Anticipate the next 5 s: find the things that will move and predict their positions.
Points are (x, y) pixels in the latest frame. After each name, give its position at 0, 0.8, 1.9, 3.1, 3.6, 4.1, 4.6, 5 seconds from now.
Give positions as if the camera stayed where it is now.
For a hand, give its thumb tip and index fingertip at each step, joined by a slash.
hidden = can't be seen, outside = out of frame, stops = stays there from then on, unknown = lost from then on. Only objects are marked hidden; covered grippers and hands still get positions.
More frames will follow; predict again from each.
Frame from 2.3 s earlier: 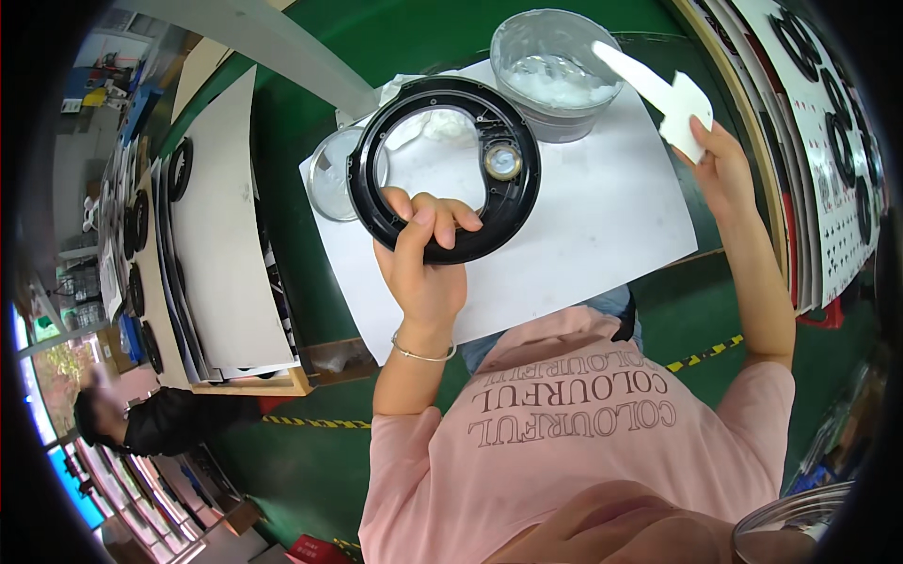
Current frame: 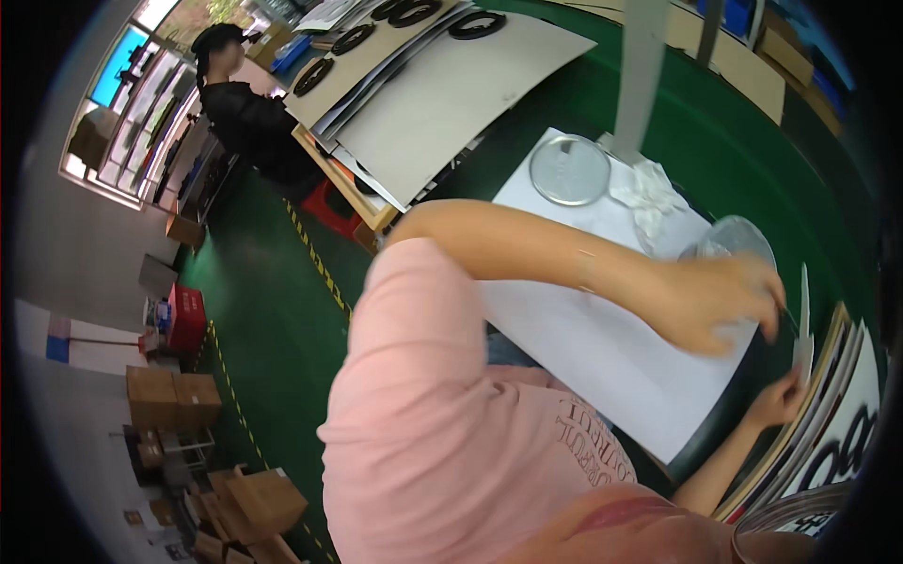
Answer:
white plastic spatula: (804, 331) hidden (830, 359) (810, 307) (776, 348) (695, 374) (692, 382) (731, 390)
black plastic ring: (477, 24) (500, 28) (495, 113) (610, 266) (642, 253) (649, 258) stops
left hand: (732, 352)/(761, 335) (481, 21)/(469, 24) (453, 100)/(461, 103) (574, 236)/(586, 243) (610, 235)/(621, 228) (614, 225)/(630, 222) stops
right hand: (797, 368)/(800, 365) (830, 426)/(836, 427) (835, 406)/(847, 394) (838, 325)/(848, 314) (775, 392)/(793, 376) (698, 425)/(703, 421) (697, 432)/(700, 429) (738, 444)/(745, 436)

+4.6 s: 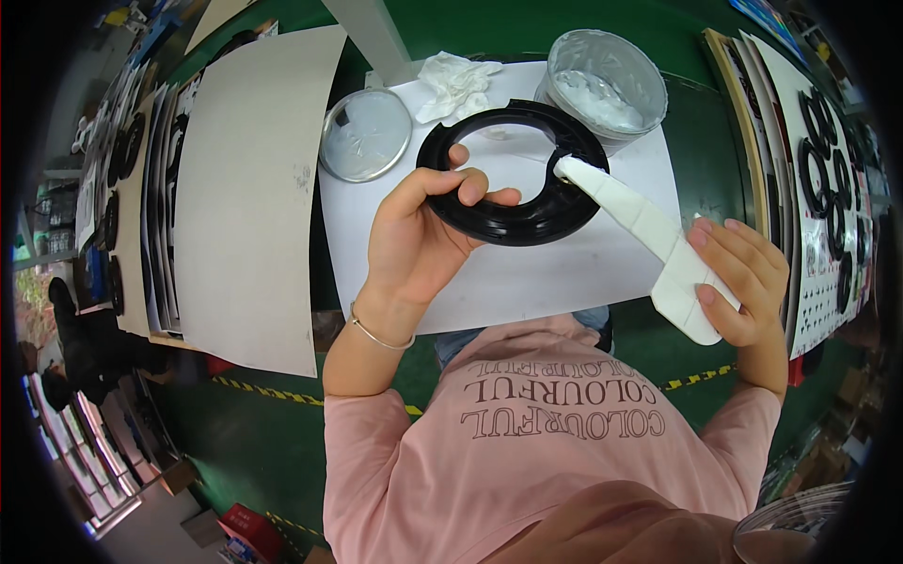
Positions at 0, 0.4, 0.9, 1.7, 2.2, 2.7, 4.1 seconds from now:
white plastic spatula: (659, 243) (704, 219) (646, 229) (685, 133) (753, 196) (674, 211) (698, 207)
black plastic ring: (512, 172) (508, 169) (499, 158) (489, 155) (503, 155) (508, 160) (471, 146)
left hand: (445, 171)/(456, 154) (444, 180)/(456, 149) (455, 183)/(457, 149) (464, 202)/(455, 165) (489, 201)/(473, 170) (489, 206)/(477, 172) (443, 189)/(436, 158)
right hand: (701, 278)/(708, 286) (750, 260)/(756, 256) (689, 278)/(693, 270) (742, 166)/(732, 151) (792, 249)/(794, 228) (710, 257)/(728, 229) (729, 247)/(724, 229)

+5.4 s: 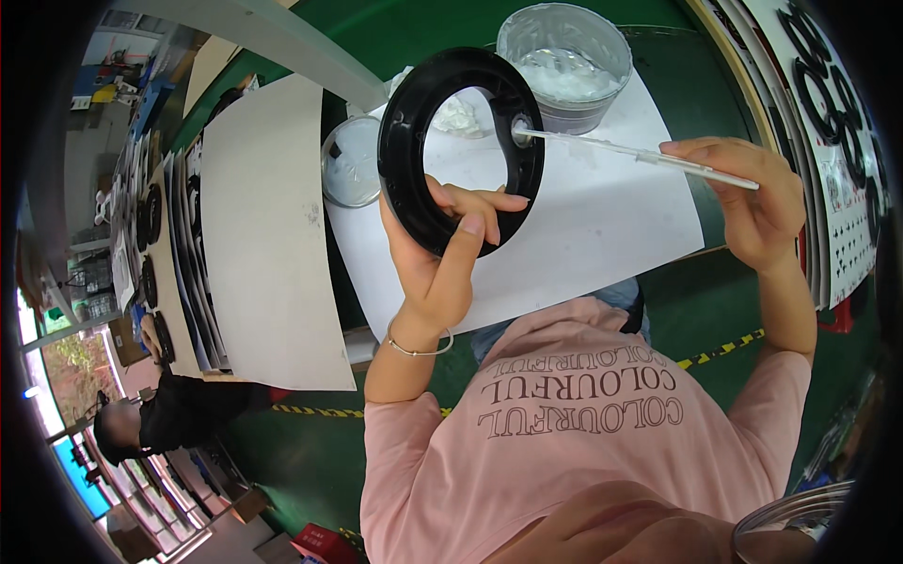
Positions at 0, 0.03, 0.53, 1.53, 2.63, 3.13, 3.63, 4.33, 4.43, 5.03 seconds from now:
white plastic spatula: (642, 155) (642, 156) (661, 148) (647, 156) (659, 83) (726, 112) (603, 15) (601, 22) (637, 22) (561, 13)
black plastic ring: (817, 102) (817, 102) (817, 102) (817, 102) (817, 102) (817, 102) (714, 127) (816, 99) stops
black plastic ring: (460, 152) (460, 152) (465, 150) (460, 150) (439, 153) (444, 146) (712, 127) (839, 198) (852, 218) (850, 216)
right hand: (715, 167)/(705, 146) (716, 169)/(704, 149) (732, 171)/(718, 158) (724, 175)/(707, 160) (700, 117)/(692, 95) (769, 168)/(766, 148) (662, 66)/(659, 44) (662, 60)/(654, 48) (681, 56)/(672, 42) outside

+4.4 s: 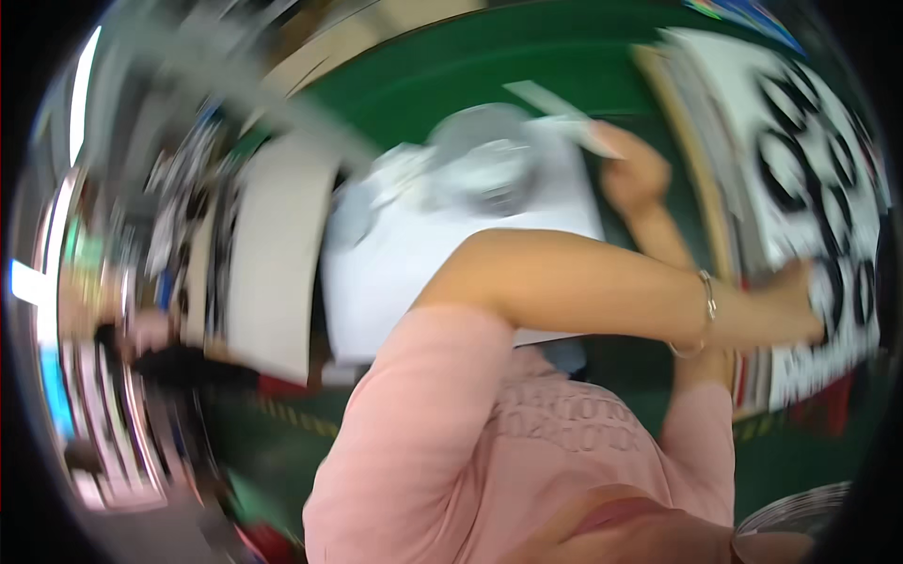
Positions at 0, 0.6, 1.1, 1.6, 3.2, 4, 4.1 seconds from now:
white plastic spatula: (567, 116) (466, 125) (442, 148) stops
black plastic ring: (785, 169) (785, 169) (785, 169) (785, 169) (779, 171) (729, 72) (726, 67)
black plastic ring: (864, 292) (864, 292) (864, 292) (864, 292) (866, 273) (878, 253) (878, 253)
black plastic ring: (780, 104) (780, 104) (780, 104) (781, 106) (783, 80) stops
black plastic ring: (840, 155) (840, 155) (840, 155) (839, 153) (856, 172) stops
left hand: (802, 327)/(800, 271) (374, 338)/(370, 310) (451, 348)/(459, 324) (769, 95)/(764, 81) (754, 183)/(769, 166) (720, 86)/(730, 78) (718, 85)/(727, 76)
right hand: (608, 144)/(597, 132) (473, 108)/(441, 86) (461, 142)/(466, 66) (838, 176)/(841, 165) (853, 299)/(863, 296) (823, 265)/(828, 243) (823, 262)/(828, 243)

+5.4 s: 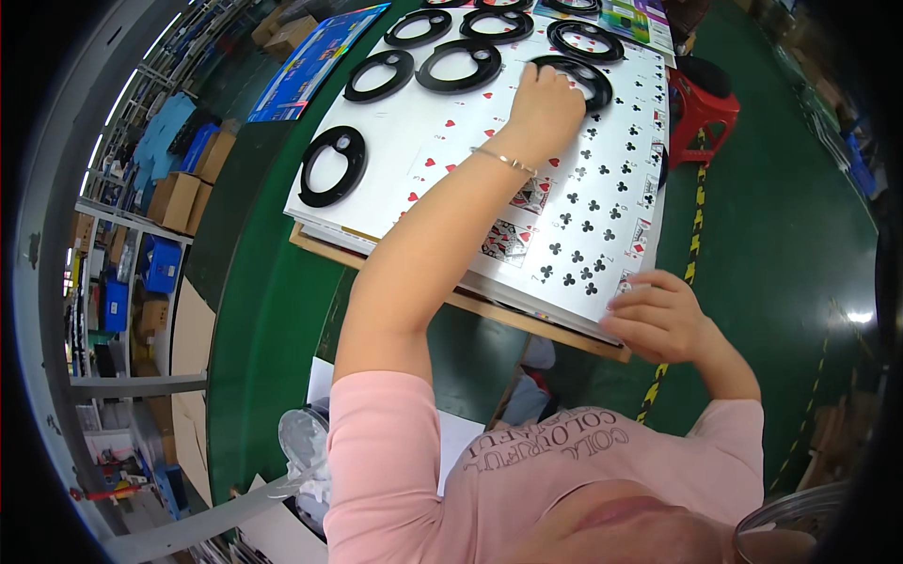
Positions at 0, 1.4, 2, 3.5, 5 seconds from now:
black plastic ring: (333, 165) (333, 165) (333, 165) (423, 89) hidden
black plastic ring: (571, 85) (325, 451) (532, 81) (613, 96) (613, 96)
black plastic ring: (459, 66) (459, 66) (459, 66) (516, 84) hidden
large grey cardboard sheet: (282, 533) (319, 557) (286, 536) stops
left hand: (565, 115)/(566, 103) outside outside (411, 123)/(414, 114) outside
right hand: (626, 318)/(611, 320) (370, 500)/(355, 507) (551, 106)/(547, 79) (544, 118)/(534, 99) outside

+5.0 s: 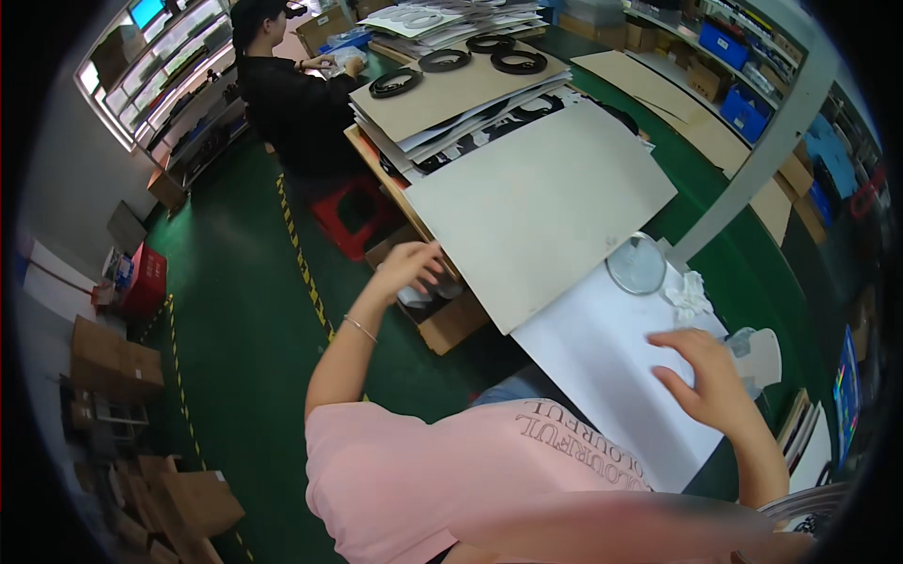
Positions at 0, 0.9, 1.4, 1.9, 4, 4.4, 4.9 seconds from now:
large grey cardboard sheet: (543, 211) (514, 149) (860, 387) hidden hidden hidden hidden
black plastic ring: hidden hidden (486, 186) (486, 186) (486, 186) (483, 197) (590, 293)
left hand: (441, 239)/(443, 255) (386, 291)/(377, 249) (703, 370)/(747, 303) unknown
right hand: (670, 375)/(669, 341) (645, 230)/(671, 203) unknown

